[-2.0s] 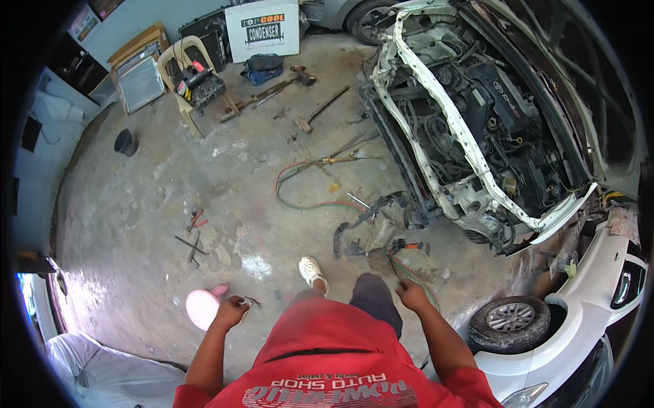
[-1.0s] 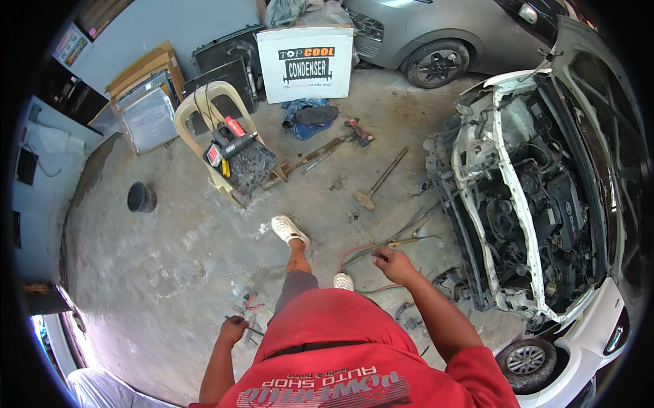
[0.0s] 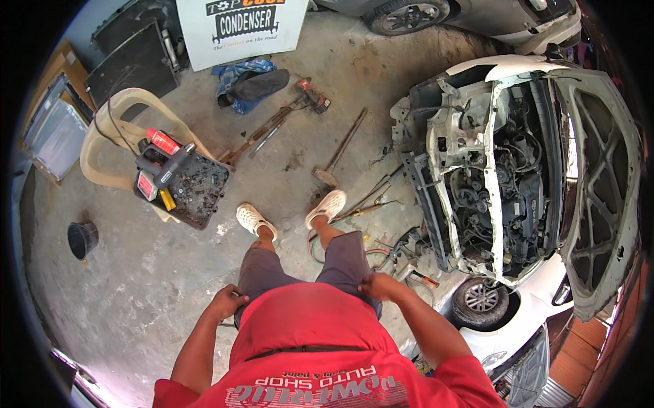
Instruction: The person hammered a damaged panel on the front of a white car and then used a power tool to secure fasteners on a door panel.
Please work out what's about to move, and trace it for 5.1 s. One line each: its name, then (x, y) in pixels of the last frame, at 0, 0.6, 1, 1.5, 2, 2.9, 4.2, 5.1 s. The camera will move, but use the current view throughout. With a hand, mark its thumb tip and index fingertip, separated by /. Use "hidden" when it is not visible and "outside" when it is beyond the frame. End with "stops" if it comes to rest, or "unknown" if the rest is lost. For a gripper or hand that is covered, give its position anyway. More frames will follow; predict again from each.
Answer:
short thin metal tool: (226, 323) (279, 270) hidden hidden hidden (288, 259) (286, 269) (292, 265)
left hand: (248, 299)/(244, 298) (289, 269)/(279, 266) (290, 251)/(261, 239) (283, 252)/(251, 241) (292, 251)/(260, 244) (316, 241)/(288, 243) (303, 249)/(284, 255) (306, 247)/(292, 251)
right hand: (358, 289)/(366, 288) (382, 198)/(384, 201) (373, 170)/(376, 168) (372, 161)/(375, 160) (371, 200)/(372, 202) (340, 168)/(343, 167) (208, 196)/(199, 192) (211, 187)/(198, 191)

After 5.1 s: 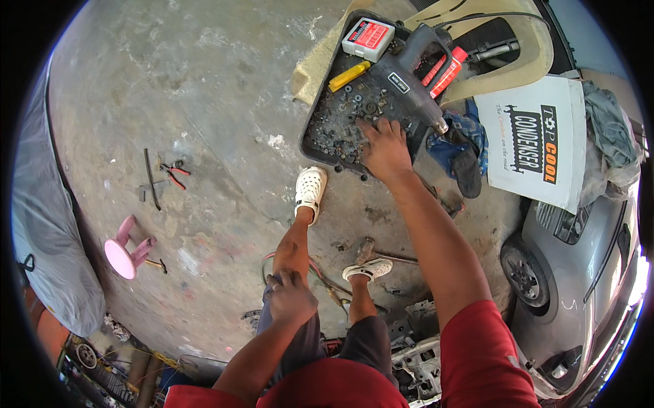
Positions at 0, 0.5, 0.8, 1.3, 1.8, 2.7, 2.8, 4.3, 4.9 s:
short thin metal tool: (275, 279) (274, 278) (272, 279) (278, 281) (284, 283) (276, 280) (274, 281) (310, 266) hidden
left hand: (306, 293)/(292, 273) (311, 298)/(291, 270) (310, 297)/(291, 269) (311, 302)/(293, 275) (314, 301)/(297, 277) (312, 301)/(295, 274) (310, 302)/(294, 274) (321, 294)/(313, 267) (368, 316)/(367, 297)
right hand: (370, 148)/(359, 125) (362, 147)/(349, 134) (343, 156)/(334, 150) (329, 149)/(330, 144) (348, 145)/(351, 138) (352, 146)/(348, 137) (344, 145)/(340, 137) (371, 337)/(371, 336) (384, 352)/(384, 350)

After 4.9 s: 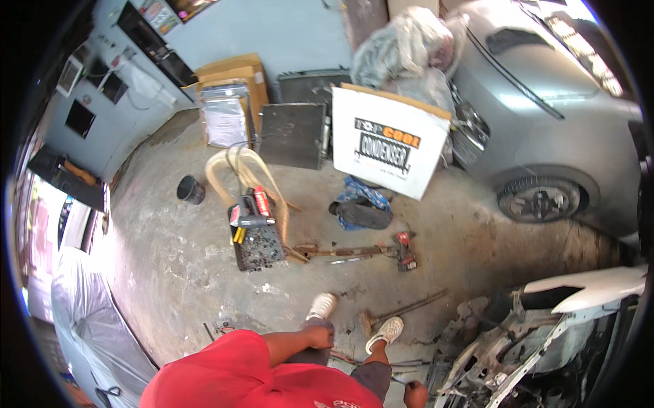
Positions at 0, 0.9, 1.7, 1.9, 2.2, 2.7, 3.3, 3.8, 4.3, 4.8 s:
left hand: (330, 347)/(329, 337) (273, 289)/(276, 274) outside outside outside outside outside outside outside unknown
right hand: (406, 385)/(408, 384) outside outside outside outside outside outside unknown

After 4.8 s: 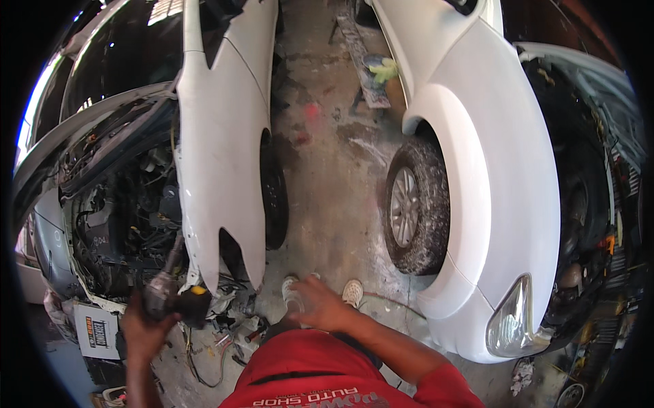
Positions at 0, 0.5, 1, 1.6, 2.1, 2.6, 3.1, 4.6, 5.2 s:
orange-handled hammer: (258, 335) (258, 335) (258, 335) (258, 335) (258, 335) (258, 335) (258, 335) (258, 335) (272, 337)
gray and black cordless impact driver: (169, 293) (325, 285) (353, 316) (333, 316) (331, 318) (333, 319) (354, 287) (325, 287) (315, 288)
left hand: (171, 321)/(146, 297) (330, 300)/(324, 296) (253, 296)/(238, 283) (241, 283)/(236, 281) (239, 285)/(236, 281) (243, 298)/(243, 287) (240, 294)/(238, 291) (239, 343)/(231, 339) (274, 331)/(275, 331)
right hand: (294, 317)/(292, 286) (340, 302)/(344, 279) (354, 323)/(356, 313) (331, 323)/(335, 319) (326, 326)/(332, 321) (329, 329)/(334, 321) (349, 296)/(350, 288) (327, 294)/(322, 291) (308, 294)/(307, 288)

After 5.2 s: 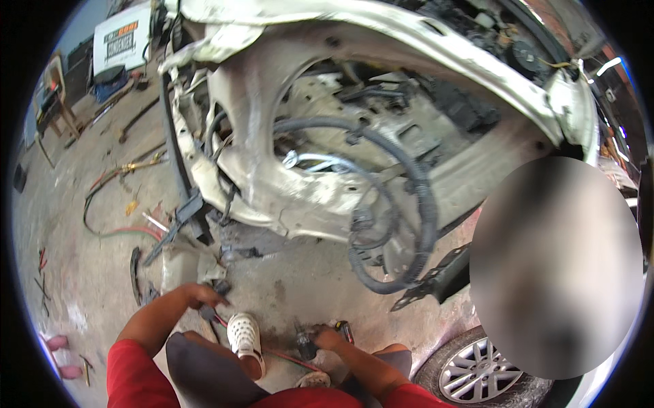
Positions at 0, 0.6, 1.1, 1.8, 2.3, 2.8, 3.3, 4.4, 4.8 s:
orange-handled hammer: (213, 309) (315, 337) (353, 332) (357, 339) (395, 308) (407, 304) (405, 306) (443, 406) (402, 403)
gray and black cordless impact driver: (317, 339) (338, 348) stops
left hand: (223, 309)/(223, 308) (303, 372)/(305, 338) (343, 305)/(348, 287) (437, 222)/(450, 210) (457, 195)/(479, 176) (452, 184)/(473, 167) (449, 177)/(468, 158) (475, 215)/(490, 195) (468, 264)/(491, 244)
right hand: (308, 337)/(311, 329) (315, 316)/(308, 312) (348, 318)/(351, 316) (345, 326)/(348, 322) (374, 289)/(377, 286) (390, 283)/(393, 280) (386, 287)/(389, 285) outside/(428, 404) (391, 406)/(403, 396)

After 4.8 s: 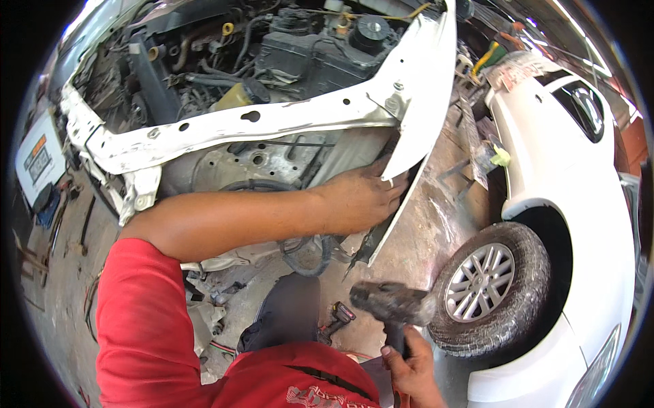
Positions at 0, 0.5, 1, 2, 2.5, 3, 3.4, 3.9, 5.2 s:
orange-handled hammer: (395, 342) (363, 351) (376, 316) (381, 327) (389, 327) (354, 342) (394, 311) (389, 305) (383, 311)
left hand: (379, 220)/(390, 195) (392, 244)/(404, 222) (408, 227)/(410, 216) (421, 199)/(423, 190) (420, 196)/(427, 185) (425, 193)/(426, 189) (410, 172)/(425, 167) (427, 189)/(436, 181) (356, 206)/(376, 190)
right hand: (387, 348)/(391, 336) (353, 353)/(363, 345) (368, 317)/(380, 302) (358, 336)/(376, 326) (360, 350)/(376, 338) (344, 345)/(352, 348) (371, 325)/(387, 321) (374, 312)/(381, 310) (377, 321)/(377, 321)

